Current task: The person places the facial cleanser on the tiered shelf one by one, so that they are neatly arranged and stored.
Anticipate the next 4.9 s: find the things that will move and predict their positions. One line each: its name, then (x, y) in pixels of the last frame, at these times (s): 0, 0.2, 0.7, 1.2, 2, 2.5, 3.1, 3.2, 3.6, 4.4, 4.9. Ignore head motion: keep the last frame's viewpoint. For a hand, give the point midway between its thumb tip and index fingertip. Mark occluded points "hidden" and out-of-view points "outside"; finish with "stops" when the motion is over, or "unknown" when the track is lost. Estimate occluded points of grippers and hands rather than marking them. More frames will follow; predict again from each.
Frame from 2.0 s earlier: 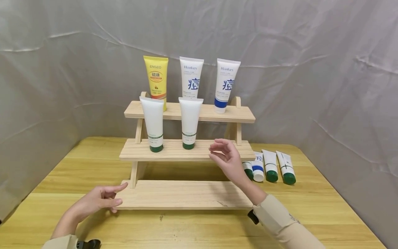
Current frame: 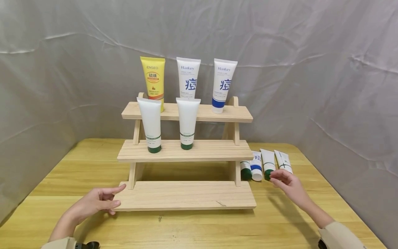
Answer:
white tube with green cap and green cross lines: (284, 163) (284, 163) (284, 163) (284, 163) (283, 166) (283, 166) (289, 162) (290, 161) (299, 155) (302, 148) (291, 139)
right hand: (272, 177) (276, 177) (288, 171) (289, 169) (284, 164) (284, 167) (286, 164) (288, 162) (294, 156) (297, 151) (286, 145)

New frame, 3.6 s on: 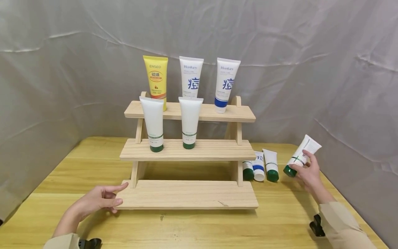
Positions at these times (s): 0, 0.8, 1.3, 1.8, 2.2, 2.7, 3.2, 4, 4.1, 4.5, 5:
white tube with green cap and green cross lines: (302, 156) (305, 148) (294, 139) (280, 132) (266, 128) (245, 125) (233, 123) (225, 123) stops
right hand: (297, 157) (300, 151) (289, 146) (275, 138) (263, 135) (244, 133) (234, 132) (226, 133) (227, 134) (227, 138) (234, 144)

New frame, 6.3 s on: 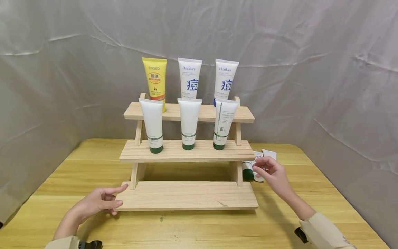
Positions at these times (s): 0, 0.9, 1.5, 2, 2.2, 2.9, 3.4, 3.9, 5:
white tube with green cap: (269, 155) (269, 155) (269, 155) (270, 164) (270, 164) (271, 165) (277, 162) (284, 158) (274, 154)
right hand: (256, 166) (272, 165) (275, 164) (273, 162) (272, 162) (272, 165) (278, 163) (280, 158) (267, 163)

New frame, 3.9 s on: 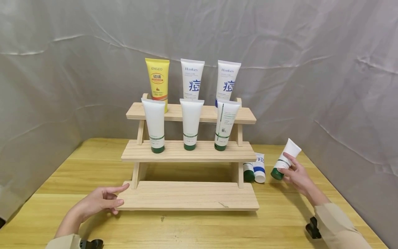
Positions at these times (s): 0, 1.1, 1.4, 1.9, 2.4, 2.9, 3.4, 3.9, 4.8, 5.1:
white tube with green cap: (286, 159) (275, 155) (268, 156) (255, 160) (238, 162) (217, 166) (198, 165) (181, 164) (158, 168) (151, 170)
right hand: (281, 160) (269, 165) (262, 167) (250, 173) (232, 175) (213, 179) (194, 179) (177, 177) (156, 181) (149, 183)

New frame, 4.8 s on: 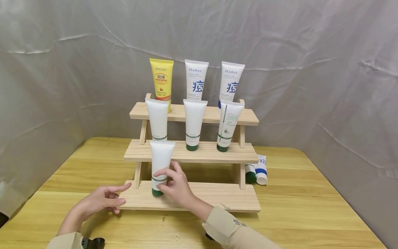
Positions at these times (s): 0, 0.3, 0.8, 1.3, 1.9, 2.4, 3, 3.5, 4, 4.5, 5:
white tube with green cap: (160, 167) (154, 170) (149, 174) stops
right hand: (158, 181) (151, 183) (149, 188) (157, 190) (171, 191) (184, 191) (201, 190) (217, 188) (234, 188) (248, 188) (263, 180)

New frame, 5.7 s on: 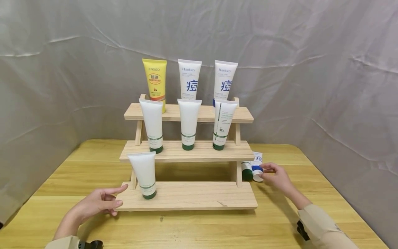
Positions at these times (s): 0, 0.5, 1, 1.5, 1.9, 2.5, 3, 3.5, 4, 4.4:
white tube with blue band and white cap: (257, 167) (257, 167) (257, 166) (257, 166) (258, 167) (260, 168) (263, 169) (266, 161) (269, 155) (276, 153)
right hand: (260, 170) (258, 166) (257, 167) (254, 167) (255, 167) (259, 166) (262, 169) (267, 165) (271, 159) (273, 157)

